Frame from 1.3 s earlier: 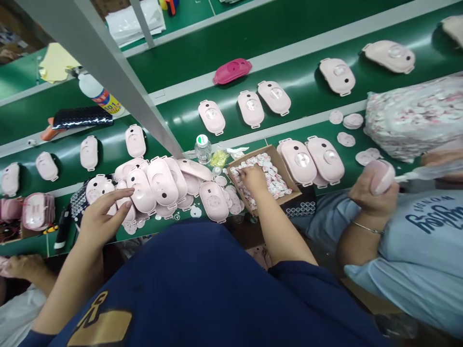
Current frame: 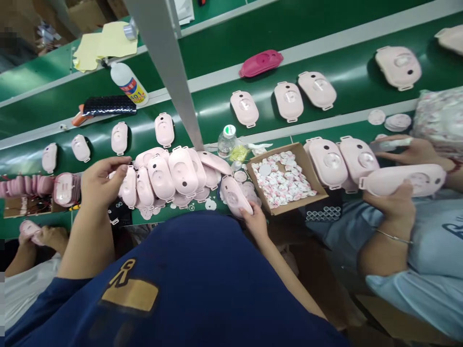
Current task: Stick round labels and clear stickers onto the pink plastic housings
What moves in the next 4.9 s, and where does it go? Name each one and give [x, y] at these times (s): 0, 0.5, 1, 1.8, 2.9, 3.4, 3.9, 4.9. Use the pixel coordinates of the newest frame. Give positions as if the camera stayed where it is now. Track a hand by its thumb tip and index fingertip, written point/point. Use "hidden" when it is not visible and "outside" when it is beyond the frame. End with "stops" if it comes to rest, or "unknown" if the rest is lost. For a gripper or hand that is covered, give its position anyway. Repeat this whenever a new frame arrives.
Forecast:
pink plastic housing: [236, 197] [162, 192] [128, 188] [144, 188] [103, 184] [113, 182] [110, 181] [98, 186]
round sticker with white backing: hidden hidden hidden hidden hidden hidden [239, 177] [209, 188]
left hand: [126, 166]/[127, 159] [145, 212]/[159, 191] [122, 190]/[136, 181] [141, 196]/[150, 183] [107, 184]/[104, 181] [114, 184]/[108, 182] [116, 181]/[108, 178] [209, 188]/[216, 190]
right hand: [240, 207]/[243, 203] [182, 218]/[184, 200] [240, 195]/[240, 188] [164, 201]/[173, 170] [178, 199]/[185, 189] [235, 196]/[237, 189] [235, 187]/[235, 182] [213, 200]/[207, 196]

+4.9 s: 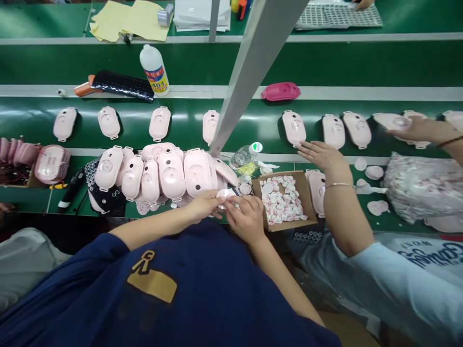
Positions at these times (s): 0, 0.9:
round sticker with white backing: [226, 196] [218, 203]
left hand: [233, 197]/[233, 200] [222, 198]/[225, 194]
right hand: [227, 208]/[220, 202] [225, 196]/[221, 191]

